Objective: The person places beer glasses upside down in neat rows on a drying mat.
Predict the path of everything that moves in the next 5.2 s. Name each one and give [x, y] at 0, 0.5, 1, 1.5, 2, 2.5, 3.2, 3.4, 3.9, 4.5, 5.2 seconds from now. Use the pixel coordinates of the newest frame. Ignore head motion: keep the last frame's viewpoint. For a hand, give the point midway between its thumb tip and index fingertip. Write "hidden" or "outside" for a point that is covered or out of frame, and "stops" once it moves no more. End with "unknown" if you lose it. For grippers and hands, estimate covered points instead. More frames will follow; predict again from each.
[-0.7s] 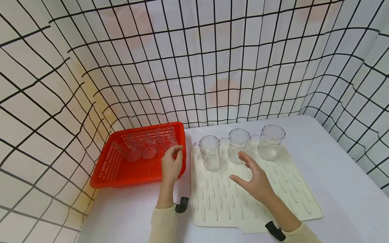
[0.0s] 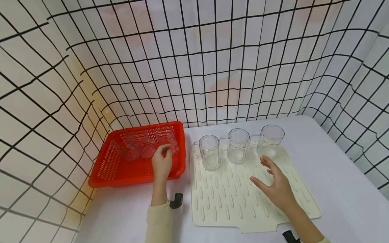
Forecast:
clear beer glass with handle: [168, 140] [168, 140] [168, 140] [168, 140] [167, 140] [167, 141] [170, 144] [170, 147] [170, 149] [168, 148] [169, 145]
left hand: [173, 147] [172, 145] [174, 145] [176, 144] [181, 146] [180, 146] [173, 143] [170, 144] [166, 145] [164, 143] [164, 142]
right hand: [259, 167] [270, 176] [280, 183] [284, 188] [283, 192] unknown

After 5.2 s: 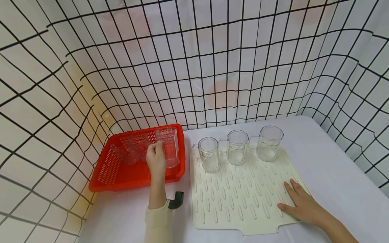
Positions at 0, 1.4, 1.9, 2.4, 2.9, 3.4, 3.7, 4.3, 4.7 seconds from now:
clear beer glass with handle: [168, 148] [179, 148] [191, 151] [204, 156] [213, 162] [223, 167] [229, 170] [235, 172] [236, 170]
left hand: [163, 144] [170, 149] [180, 151] [189, 157] [196, 162] [204, 165] [208, 167] [215, 168] [217, 167]

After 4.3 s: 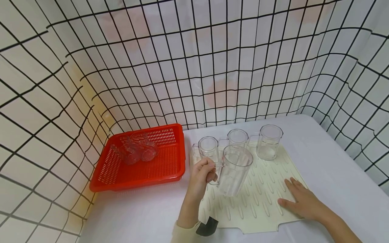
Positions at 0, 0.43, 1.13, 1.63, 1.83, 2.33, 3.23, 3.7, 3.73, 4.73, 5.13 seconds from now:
clear beer glass with handle: [235, 171] [236, 169] [237, 168] [238, 168] [238, 167] [239, 168] [244, 185] [247, 191] [247, 191] [252, 192] [252, 191]
left hand: [215, 167] [216, 166] [217, 165] [217, 166] [216, 166] [218, 168] [223, 180] [226, 185] [226, 185] [219, 165] [223, 168]
right hand: [284, 189] [277, 178] [258, 177] [248, 186] [245, 189] [245, 187] [242, 177] [242, 176] [242, 176] [249, 173] [252, 171]

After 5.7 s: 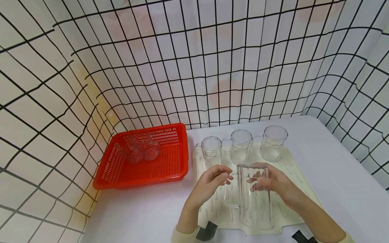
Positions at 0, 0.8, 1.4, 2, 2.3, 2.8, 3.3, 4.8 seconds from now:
clear beer glass with handle: [255, 195] [253, 190] [256, 190] [262, 186] [266, 184] [272, 180] [277, 175] [288, 168]
left hand: [232, 172] [235, 177] [237, 178] [243, 175] [248, 172] [255, 169] [261, 165] [272, 161]
right hand: [255, 171] [257, 176] [261, 177] [267, 176] [272, 173] [278, 170] [285, 167] [294, 162]

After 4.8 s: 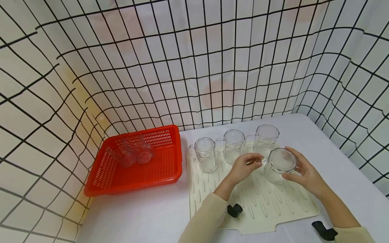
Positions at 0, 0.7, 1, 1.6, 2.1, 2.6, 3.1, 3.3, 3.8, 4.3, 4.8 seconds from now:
left hand: [264, 160] [261, 159] [258, 161] [250, 164] [240, 167] [218, 166] [192, 155] [180, 151] [161, 149] [154, 148] [155, 148]
right hand: [286, 160] [289, 158] [290, 159] [292, 170] [290, 182] [287, 187] [285, 190] stops

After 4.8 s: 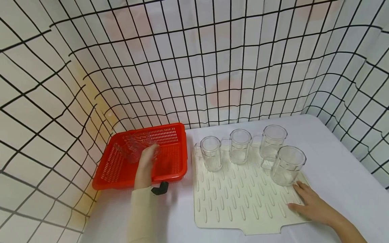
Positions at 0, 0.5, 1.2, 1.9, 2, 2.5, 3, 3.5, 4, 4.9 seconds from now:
clear beer glass with handle: [149, 143] [150, 144] [156, 149] [159, 149] [159, 148] [159, 143] [164, 146] [174, 152] [190, 158] [208, 158]
left hand: [161, 145] [160, 144] [152, 144] [152, 144] [151, 143] [150, 141] [151, 145] [161, 153] [175, 159] [191, 159]

